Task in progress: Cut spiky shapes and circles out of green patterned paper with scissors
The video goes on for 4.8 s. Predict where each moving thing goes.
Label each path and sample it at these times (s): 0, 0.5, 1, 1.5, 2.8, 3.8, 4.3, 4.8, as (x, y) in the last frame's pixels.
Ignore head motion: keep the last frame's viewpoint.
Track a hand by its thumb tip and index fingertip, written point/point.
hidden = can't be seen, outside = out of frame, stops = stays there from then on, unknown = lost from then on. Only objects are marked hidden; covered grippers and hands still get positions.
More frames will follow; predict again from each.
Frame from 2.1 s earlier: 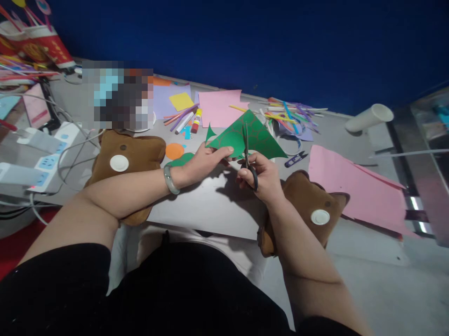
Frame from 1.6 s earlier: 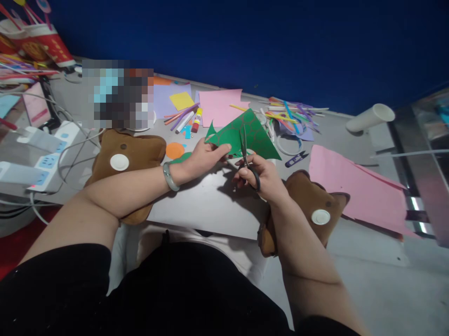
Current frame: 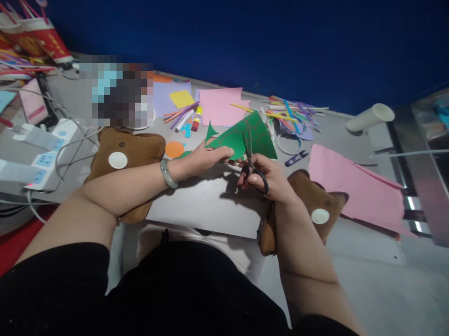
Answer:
right hand: (244, 177)/(243, 169) (243, 177)/(243, 167) (243, 177)/(243, 166) (242, 178)/(244, 165) (243, 178)/(246, 166) (243, 180)/(247, 167) (241, 187)/(247, 169) (242, 186)/(250, 170)

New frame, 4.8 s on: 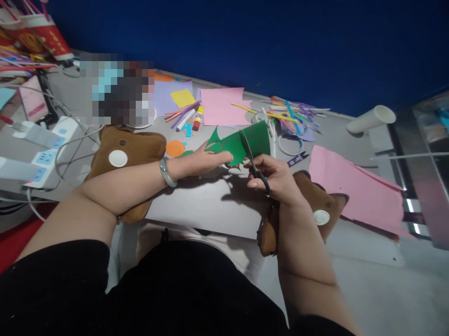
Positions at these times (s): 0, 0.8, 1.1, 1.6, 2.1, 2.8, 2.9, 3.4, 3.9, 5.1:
left hand: (229, 156)/(220, 157) (232, 153)/(219, 160) (232, 152)/(216, 158) (231, 151)/(212, 155) (232, 142)/(214, 151) (237, 151)/(221, 159) (237, 151)/(222, 158) (238, 150)/(221, 157) (238, 150)/(224, 156) (237, 149)/(222, 163)
right hand: (243, 186)/(250, 170) (244, 186)/(252, 169) (245, 184)/(251, 168) (247, 182)/(249, 168) (246, 177)/(249, 167) (235, 179)/(239, 166) (236, 179)/(239, 166) (237, 182)/(242, 167) (240, 178)/(243, 168) (237, 181)/(245, 167)

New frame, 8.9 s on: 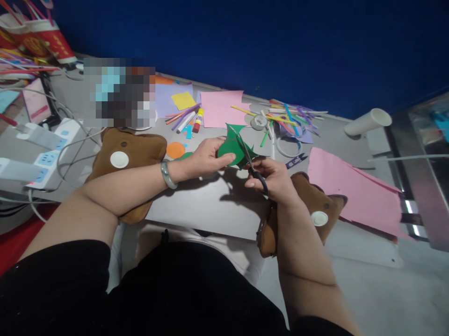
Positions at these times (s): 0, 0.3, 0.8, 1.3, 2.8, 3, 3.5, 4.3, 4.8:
left hand: (235, 156)/(222, 160) (242, 153)/(222, 161) (238, 155)/(223, 160) (239, 158)/(224, 162) (244, 154)/(224, 161) (245, 155)/(224, 161) (242, 156)/(228, 159) (244, 152)/(225, 160) (246, 156)/(228, 161)

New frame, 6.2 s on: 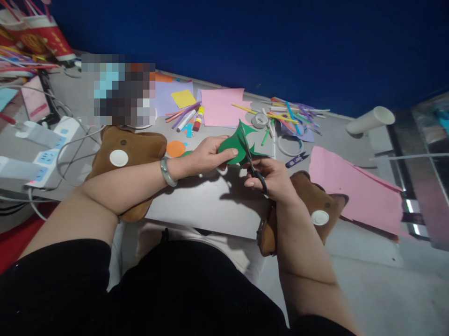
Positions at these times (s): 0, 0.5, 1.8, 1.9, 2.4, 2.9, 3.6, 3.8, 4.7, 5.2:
green patterned paper: (235, 147) (236, 151) (235, 149) (235, 149) (237, 154) stops
left hand: (247, 152)/(225, 159) (243, 155)/(228, 159) (247, 153)/(226, 158) (247, 151)/(226, 159) (244, 158)/(229, 162) (241, 158)/(228, 162) (242, 157)/(226, 160) (243, 155)/(226, 160) (240, 160)/(226, 162) (238, 159)/(226, 161)

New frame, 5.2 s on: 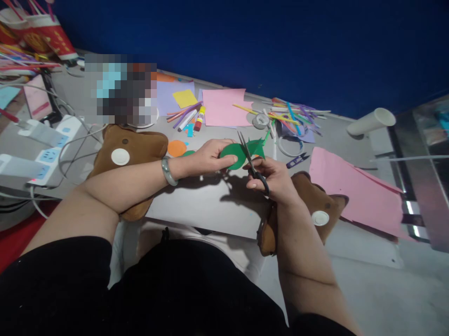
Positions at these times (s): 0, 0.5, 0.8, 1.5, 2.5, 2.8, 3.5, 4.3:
black-handled scissors: (253, 167) (251, 168) (250, 168) (251, 169) (249, 168) (259, 159) (260, 157) (251, 162)
green patterned paper: (235, 155) (234, 154) (233, 156) (233, 156) (228, 156) (230, 145) (241, 159) (232, 143)
spiky green paper scrap: hidden hidden hidden hidden (251, 146) (257, 133) (219, 136) hidden
left hand: (239, 159)/(227, 161) (234, 159)/(224, 161) (232, 161)/(224, 162) (231, 161)/(224, 162) (229, 158)/(227, 162) (239, 145)/(229, 151) (251, 165)/(230, 167) (237, 144)/(229, 140)
right hand: (242, 189)/(247, 170) (240, 190)/(246, 170) (239, 190)/(243, 169) (242, 187)/(244, 170) (238, 185)/(244, 172) (248, 166)/(251, 161) (242, 158)/(250, 161) (236, 167)/(242, 165)

